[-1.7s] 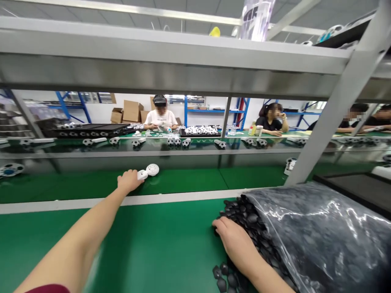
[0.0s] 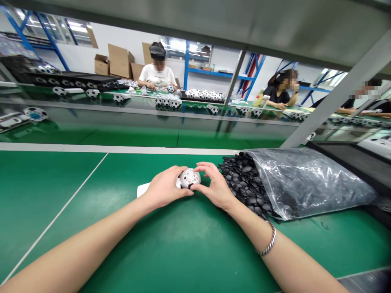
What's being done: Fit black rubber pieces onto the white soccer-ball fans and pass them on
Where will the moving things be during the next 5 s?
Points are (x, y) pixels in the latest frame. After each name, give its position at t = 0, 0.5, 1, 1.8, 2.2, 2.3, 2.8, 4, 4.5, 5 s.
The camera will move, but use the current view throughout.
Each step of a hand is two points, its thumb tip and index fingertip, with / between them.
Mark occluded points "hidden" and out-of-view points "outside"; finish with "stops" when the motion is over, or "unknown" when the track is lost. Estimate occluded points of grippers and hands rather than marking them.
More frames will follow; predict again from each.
white soccer-ball fan: (177, 183) (179, 183) (186, 183) (184, 177) (182, 177) (182, 178) (185, 179) (200, 177) (197, 177) (196, 179)
black rubber piece: (191, 187) (189, 186) (190, 188) (183, 186) (183, 186) (183, 186) (183, 187) hidden hidden hidden
black rubber piece: hidden hidden hidden (211, 177) (203, 179) (200, 183) (194, 189) (187, 191) (181, 191) (183, 191)
black rubber piece: hidden hidden hidden hidden hidden hidden hidden (215, 175) (198, 188) (196, 191)
left hand: (192, 191)/(189, 170) (192, 188)/(190, 171) (182, 187)/(191, 172) (175, 181)/(193, 170) (189, 197)/(194, 171) (192, 199)/(193, 171) (196, 193)/(193, 171) (193, 195)/(200, 176) stops
right hand: (193, 187)/(193, 173) (192, 186)/(191, 170) (211, 171)/(212, 170) (211, 175)/(211, 176) (205, 179)/(203, 179) (203, 183)/(200, 184) (197, 190)/(192, 174) (218, 177)/(212, 177) (201, 188)/(201, 188) (197, 192)/(200, 184)

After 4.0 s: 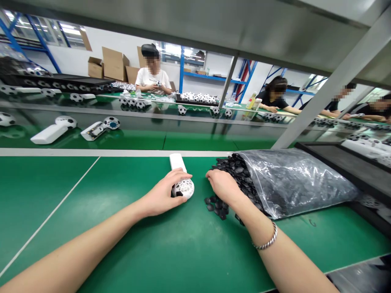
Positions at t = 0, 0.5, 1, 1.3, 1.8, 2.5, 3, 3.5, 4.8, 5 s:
black rubber piece: (208, 177) (189, 190) (188, 193) (186, 192) (185, 194) hidden hidden hidden hidden hidden
black rubber piece: hidden hidden hidden hidden hidden (213, 166) (195, 174) (182, 191) stops
left hand: (185, 198)/(192, 178) (184, 197)/(189, 177) (186, 196)/(191, 178) (184, 194)/(189, 179) (187, 200)/(188, 178) (183, 194)/(182, 174) (179, 196)/(183, 176) (180, 198)/(184, 175) (181, 192)/(182, 176) (180, 192)/(181, 176)
right hand: (210, 179)/(205, 179) (193, 190)/(192, 190) (189, 194)/(192, 186) (186, 194)/(188, 181) (210, 171)/(209, 172) (214, 166)/(212, 167) (200, 174)/(194, 174) (187, 191)/(182, 192) (182, 189)/(185, 188) (184, 185)/(186, 185)

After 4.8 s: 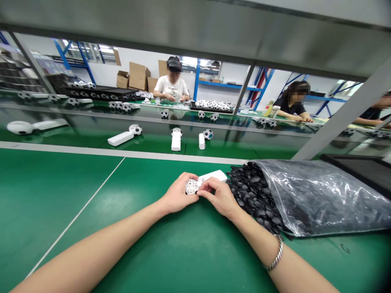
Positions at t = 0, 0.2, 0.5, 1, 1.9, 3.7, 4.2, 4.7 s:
white soccer-ball fan: (201, 182) (200, 182) (200, 182) (188, 170) (182, 166) (160, 139) stops
white soccer-ball fan: (37, 126) (37, 126) (37, 126) (37, 126) (37, 126) (101, 126) (116, 131) (128, 140)
left hand: (197, 196)/(199, 180) (196, 195)/(197, 179) (201, 193)/(197, 179) (182, 168)/(183, 168) (169, 159)/(179, 166) (116, 133)/(102, 126) (114, 135)/(109, 132) unknown
right hand: (199, 192)/(201, 192) (200, 188)/(202, 189) (209, 181)/(208, 185) (208, 184)/(207, 188) (200, 194)/(200, 200) unknown

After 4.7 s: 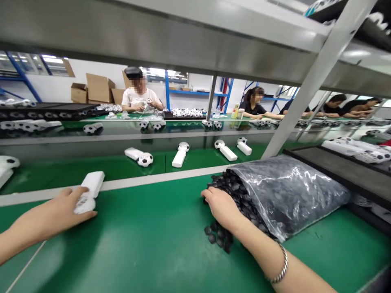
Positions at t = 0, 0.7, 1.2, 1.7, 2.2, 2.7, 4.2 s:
white soccer-ball fan: (88, 182) (165, 233) (159, 247) (156, 249) (161, 244) (160, 228) (160, 222)
black rubber piece: hidden (199, 206) (188, 215) (179, 232) (180, 228) (171, 231) (164, 224)
black rubber piece: hidden hidden hidden hidden hidden (201, 205) (178, 228)
right hand: (209, 198)/(204, 199) (203, 207)/(198, 206) (192, 214)/(187, 213) (184, 231)/(183, 232) (184, 229)/(181, 211) (204, 204)/(204, 203) (179, 228)/(179, 206)

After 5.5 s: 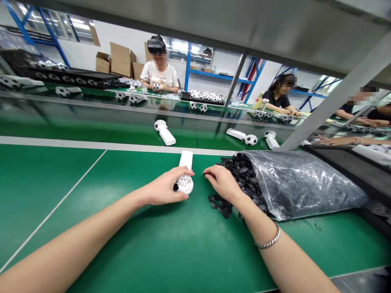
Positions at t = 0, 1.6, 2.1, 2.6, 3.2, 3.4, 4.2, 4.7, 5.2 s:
white soccer-ball fan: (185, 173) (188, 175) (189, 177) (190, 178) (186, 175) (187, 175) (190, 179) stops
black rubber piece: hidden hidden hidden hidden hidden (210, 168) (189, 184) (184, 191) (184, 189)
left hand: (186, 195)/(195, 176) (195, 191)/(191, 172) unknown
right hand: (207, 174)/(203, 174) (212, 173)/(214, 168) (211, 180)/(212, 176) (212, 179)/(210, 177) (222, 175)/(216, 173) (213, 170)/(210, 170) (190, 186)/(187, 183) (184, 193)/(184, 190) (184, 191)/(187, 187)

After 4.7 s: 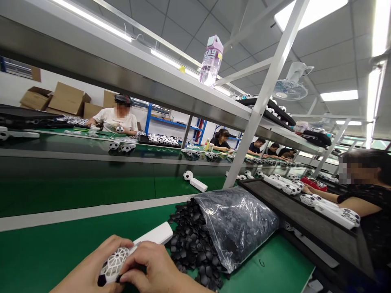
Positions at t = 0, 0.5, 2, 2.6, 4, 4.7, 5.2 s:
white soccer-ball fan: (133, 252) (135, 250) (126, 235) (126, 236) (127, 235) (95, 188) (79, 189)
left hand: (119, 277)/(135, 248) (123, 273)/(133, 249) (99, 280)/(117, 234) (101, 280)/(116, 234) (106, 274)/(117, 233) (84, 208)/(84, 189) (35, 175)/(20, 170)
right hand: (120, 281)/(120, 275) (121, 277)/(127, 267) (166, 245)/(164, 248) (159, 243)/(157, 242) outside unknown

